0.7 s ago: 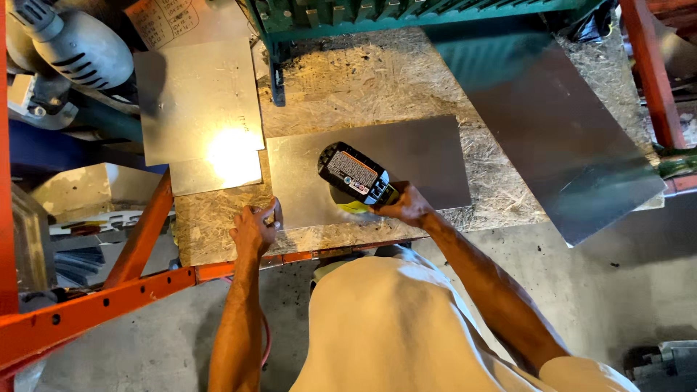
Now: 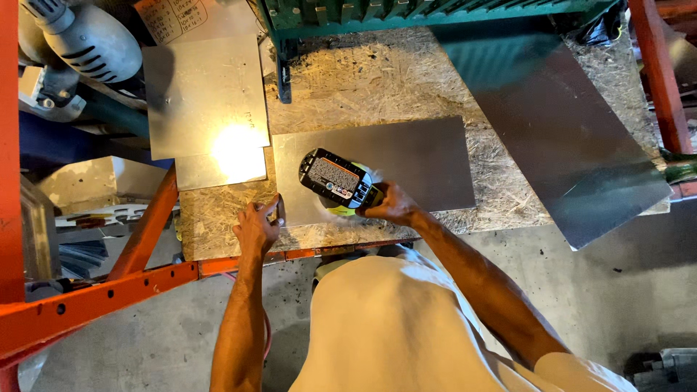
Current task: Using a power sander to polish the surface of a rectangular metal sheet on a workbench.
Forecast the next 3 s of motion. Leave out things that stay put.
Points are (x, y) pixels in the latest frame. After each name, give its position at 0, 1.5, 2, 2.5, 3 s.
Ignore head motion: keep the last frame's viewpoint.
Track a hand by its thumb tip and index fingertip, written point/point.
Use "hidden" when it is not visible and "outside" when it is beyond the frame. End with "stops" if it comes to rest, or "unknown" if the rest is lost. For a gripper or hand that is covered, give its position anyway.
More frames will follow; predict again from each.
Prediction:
black and lime-green cordless power sander: (341, 184) (302, 188) (296, 188) (302, 185) (341, 180)
left hand: (282, 222)/(278, 197) (277, 223)/(277, 220) stops
right hand: (358, 215)/(358, 204) (325, 218)/(326, 207) (318, 215)/(321, 207) (323, 208)/(326, 210) (381, 226)/(361, 215)

